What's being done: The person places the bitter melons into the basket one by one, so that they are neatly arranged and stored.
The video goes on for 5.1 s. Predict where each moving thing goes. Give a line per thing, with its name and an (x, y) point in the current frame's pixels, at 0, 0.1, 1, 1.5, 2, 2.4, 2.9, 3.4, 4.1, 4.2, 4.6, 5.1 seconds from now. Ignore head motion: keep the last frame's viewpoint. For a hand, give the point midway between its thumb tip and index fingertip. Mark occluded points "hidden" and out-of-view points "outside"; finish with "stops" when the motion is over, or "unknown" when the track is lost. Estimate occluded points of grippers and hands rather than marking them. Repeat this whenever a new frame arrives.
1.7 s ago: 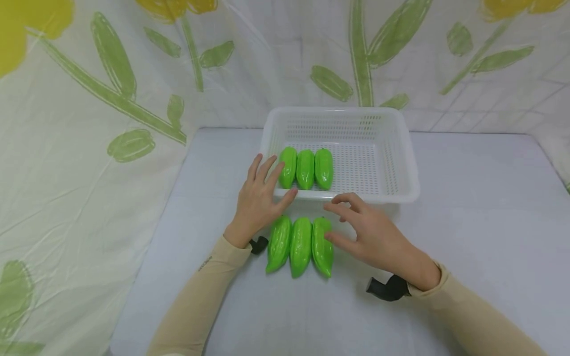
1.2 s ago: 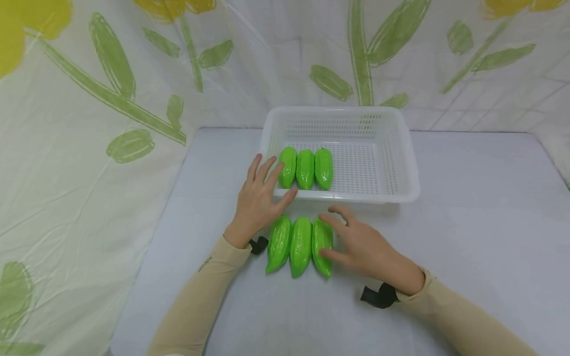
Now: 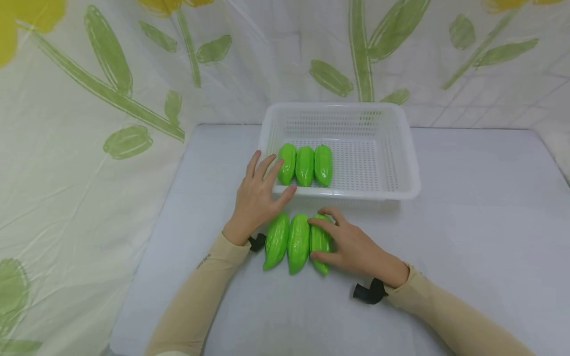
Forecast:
green bitter melon: (320, 242) (321, 243) (322, 243) (323, 244) (327, 233) (336, 207) (346, 165) (345, 150) (344, 154) (344, 157) (342, 163) (341, 165)
right hand: (306, 238) (306, 238) (308, 240) (309, 242) (312, 229) (321, 206) (332, 163) (331, 144) (329, 148) (329, 151) (328, 161) (327, 163)

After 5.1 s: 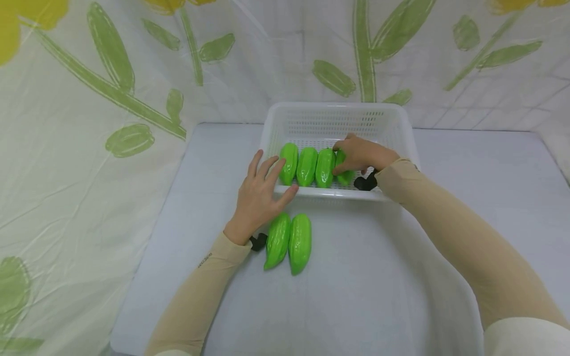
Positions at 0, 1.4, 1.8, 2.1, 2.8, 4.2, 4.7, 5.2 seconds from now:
right hand: (329, 163) (327, 157) (327, 143) (325, 143) (310, 195) (287, 241) stops

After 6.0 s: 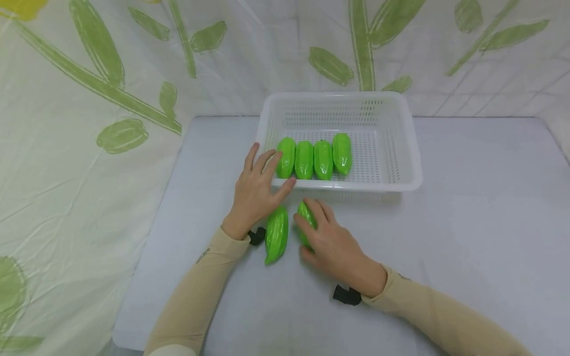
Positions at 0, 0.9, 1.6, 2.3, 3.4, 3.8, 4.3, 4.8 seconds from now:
green bitter melon: (306, 227) (318, 213) (352, 178) (370, 147) (364, 154) (361, 156) stops
right hand: (295, 232) (305, 220) (340, 174) (355, 141) (349, 149) stops

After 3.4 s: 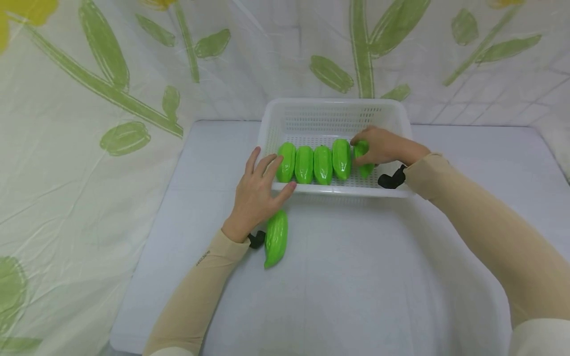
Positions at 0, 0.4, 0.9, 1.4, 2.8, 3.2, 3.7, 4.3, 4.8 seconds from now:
right hand: (348, 154) (345, 158) (344, 157) (345, 156) (330, 154) (299, 205) (282, 226) (266, 222) (265, 224)

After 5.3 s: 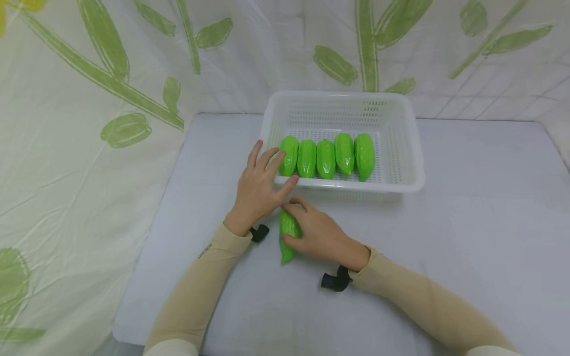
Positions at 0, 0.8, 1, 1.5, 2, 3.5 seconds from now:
green bitter melon: (289, 233) (324, 228) (339, 215) (371, 167) (381, 144) (383, 162)
right hand: (277, 220) (314, 216) (327, 203) (361, 154) (370, 130) (371, 146)

